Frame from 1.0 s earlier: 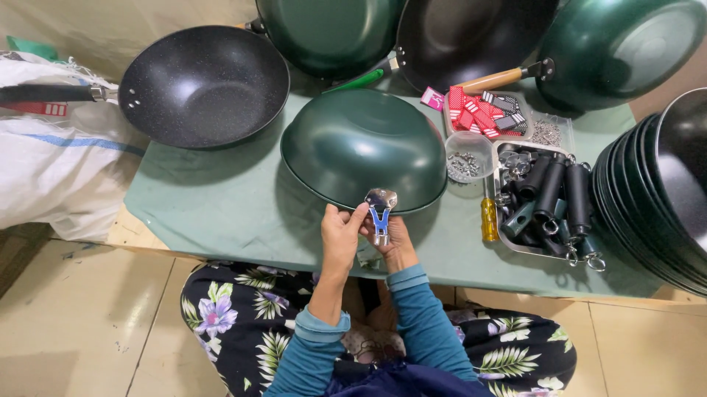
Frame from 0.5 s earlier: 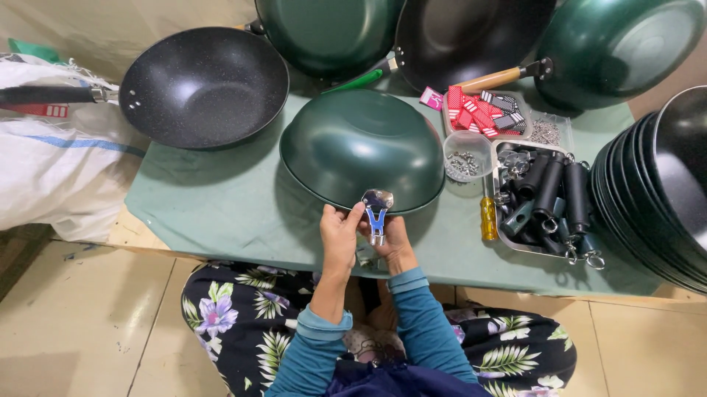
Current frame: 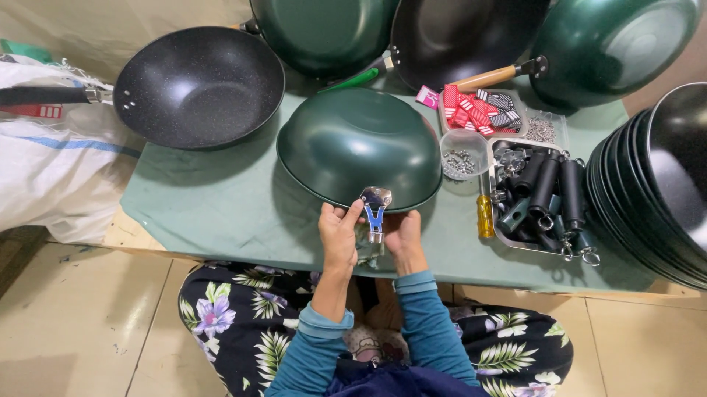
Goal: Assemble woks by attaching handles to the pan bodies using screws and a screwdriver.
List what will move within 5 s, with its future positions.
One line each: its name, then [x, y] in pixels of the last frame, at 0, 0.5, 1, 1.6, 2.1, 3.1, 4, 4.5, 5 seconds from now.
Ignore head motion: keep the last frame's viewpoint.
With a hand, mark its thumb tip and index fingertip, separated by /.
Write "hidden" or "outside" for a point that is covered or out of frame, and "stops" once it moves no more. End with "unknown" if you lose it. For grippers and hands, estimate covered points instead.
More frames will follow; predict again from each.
right hand: [396, 198]/[387, 187] [438, 214]/[438, 202] [387, 199]/[390, 190] [367, 197]/[361, 200] [364, 195]/[365, 196] [363, 192]/[368, 199] [363, 196]/[371, 195] [367, 205]/[383, 203] [394, 200]/[363, 190]

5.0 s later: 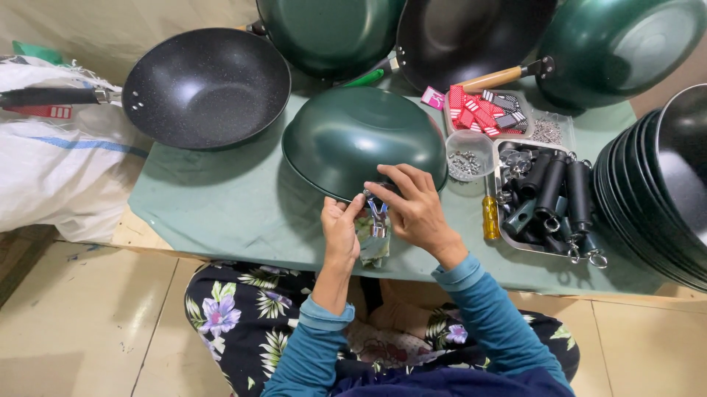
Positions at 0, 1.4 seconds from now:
right hand: [398, 197]/[367, 187] [363, 190]/[369, 191]

